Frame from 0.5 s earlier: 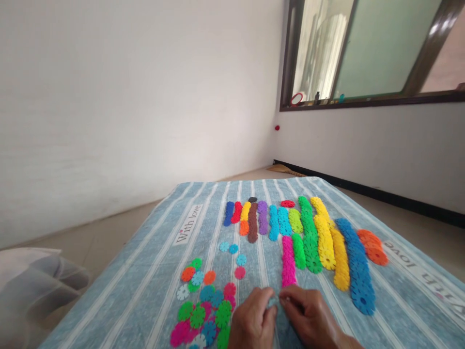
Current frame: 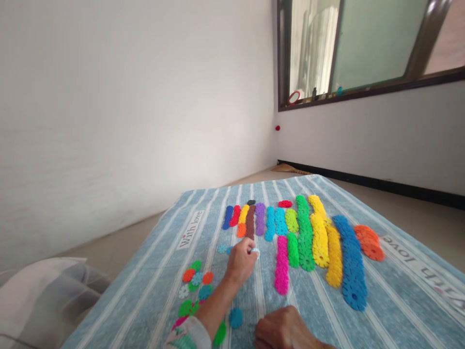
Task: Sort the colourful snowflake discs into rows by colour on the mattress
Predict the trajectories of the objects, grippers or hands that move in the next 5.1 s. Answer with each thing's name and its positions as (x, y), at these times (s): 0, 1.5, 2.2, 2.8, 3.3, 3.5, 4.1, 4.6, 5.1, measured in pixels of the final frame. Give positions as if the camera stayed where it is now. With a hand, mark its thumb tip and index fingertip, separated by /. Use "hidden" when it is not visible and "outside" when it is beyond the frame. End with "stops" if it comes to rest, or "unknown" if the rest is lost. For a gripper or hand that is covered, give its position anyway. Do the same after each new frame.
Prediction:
pale blue snowflake disc: (256, 252) (260, 237) (261, 237) (261, 236) (261, 240) stops
blue snowflake disc: (235, 318) (235, 318) (235, 318) (235, 318) (235, 318) (235, 318) (239, 338) hidden hidden
left hand: (254, 254)/(256, 253) (256, 242)/(257, 239) (260, 242)/(257, 242) (261, 243)/(261, 239) (239, 275)/(237, 283) (236, 317)/(231, 322) outside/(238, 345) (198, 298)/(199, 296) (202, 304)/(208, 303)
right hand: (260, 341)/(269, 346) (259, 342)/(268, 345) (257, 342)/(263, 344) (259, 341)/(263, 342) (263, 340)/outside (263, 340)/outside (264, 341)/outside (265, 342)/outside (265, 342)/outside

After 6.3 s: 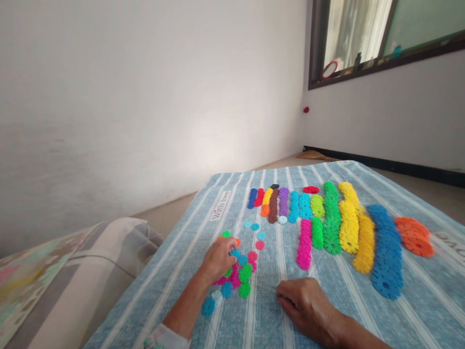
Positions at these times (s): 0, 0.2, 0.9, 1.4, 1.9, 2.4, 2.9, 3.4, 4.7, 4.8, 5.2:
sky blue snowflake disc: (255, 227) (255, 227) (255, 227) (255, 227) (255, 223) (271, 216) (293, 214) (293, 223) stops
left hand: (232, 261)/(236, 254) (235, 256)/(236, 253) (251, 227)/(256, 224) (250, 227)/(257, 226) (250, 224)/(253, 225) (266, 218)/(271, 222) (289, 216)/(292, 218) (285, 214)/(288, 216) (226, 260)/(225, 269) (231, 265)/(228, 273) (240, 276)/(239, 278)
right hand: (283, 298)/(289, 310) (282, 299)/(288, 309) (282, 298)/(287, 307) (281, 298)/(285, 304) (276, 299)/(281, 301) (274, 298)/(280, 299) (274, 297)/(281, 298) (273, 298)/(279, 298) (283, 298)/(291, 311) stops

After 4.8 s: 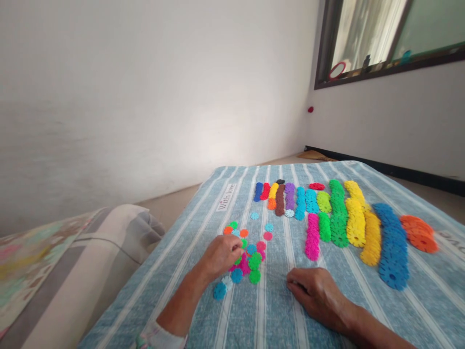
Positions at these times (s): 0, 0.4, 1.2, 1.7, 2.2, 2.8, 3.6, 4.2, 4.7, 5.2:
blue snowflake disc: (237, 275) (237, 275) (237, 275) (237, 275) (237, 275) (237, 275) (238, 276) (244, 260) (299, 213) (300, 212)
left hand: (240, 252)/(238, 259) (249, 262)/(248, 264) (252, 253)/(251, 255) (251, 255)/(254, 255) (253, 255)/(255, 255) (243, 253)/(240, 255) (234, 279)/(235, 278) (241, 260)/(239, 259) (294, 216)/(297, 217) (296, 211)/(300, 211)
right hand: (292, 284)/(298, 297) (292, 283)/(298, 295) (293, 284)/(297, 296) (293, 283)/(297, 296) (292, 283)/(297, 296) (293, 283)/(296, 295) (293, 283)/(298, 296) (291, 282)/(293, 290) (290, 279)/(293, 286) (289, 280)/(292, 284)

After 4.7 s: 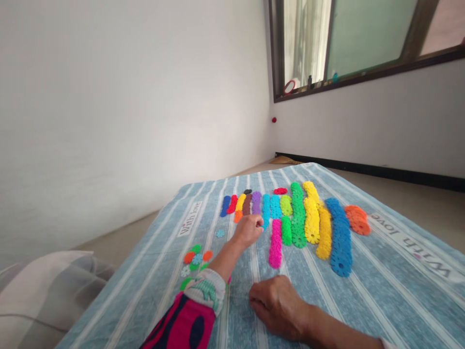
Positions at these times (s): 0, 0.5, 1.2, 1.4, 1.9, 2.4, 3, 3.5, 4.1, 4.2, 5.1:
left hand: (259, 229)/(262, 230) (262, 223)/(266, 223) (183, 310)/(185, 321) (189, 315)/(198, 313) (202, 301)/(209, 295) (200, 289)/(203, 298) (201, 293)/(206, 283) (217, 297)/(221, 294) (217, 296)/(214, 299) (217, 298)/(213, 300) (222, 294)/(220, 294)

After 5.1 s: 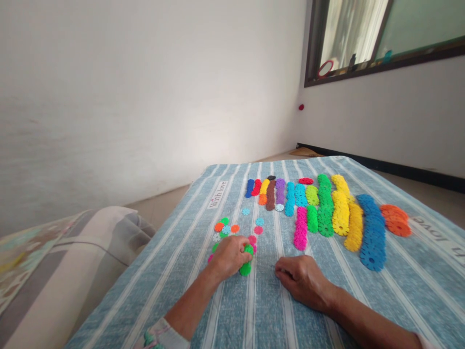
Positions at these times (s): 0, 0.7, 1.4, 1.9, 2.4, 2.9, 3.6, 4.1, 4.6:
green snowflake disc: (248, 251) (248, 251) (264, 256) (271, 263) (312, 224) (314, 226) hidden hidden hidden
left hand: (247, 258)/(246, 258) (246, 256)/(246, 256) (261, 262)/(260, 260) (268, 268)/(271, 264) (264, 264)/(267, 265) (262, 262)/(264, 264) (231, 264)/(233, 270) (222, 260)/(224, 263) (217, 253)/(216, 258)
right hand: (281, 273)/(283, 282) (281, 273)/(284, 281) (278, 266)/(273, 263) (276, 270)/(271, 271) (314, 223)/(315, 229) (315, 227)/(311, 224) (313, 233)/(311, 231) (302, 245)/(300, 246) (260, 262)/(264, 270)

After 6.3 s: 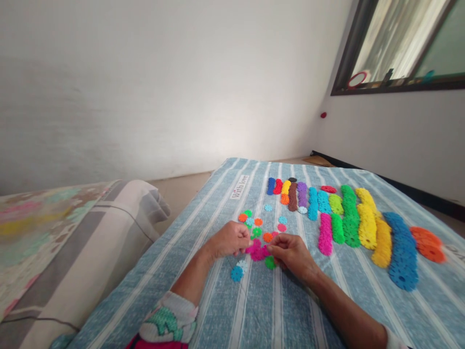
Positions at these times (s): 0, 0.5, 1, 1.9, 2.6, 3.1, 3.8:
magenta snowflake disc: (266, 249) (265, 249) (303, 234) (324, 237) hidden hidden hidden
left hand: (253, 244)/(247, 246) (266, 244)/(261, 248) (262, 250)/(260, 249) (258, 252)/(260, 248) (260, 253)/(260, 255) (257, 252)/(252, 252) (254, 235)/(250, 245)
right hand: (267, 247)/(272, 253) (267, 243)/(272, 249) (304, 234)/(308, 238) (315, 236)/(318, 240) (277, 239)/(274, 233) (282, 246)/(288, 249) (279, 273)/(287, 277)

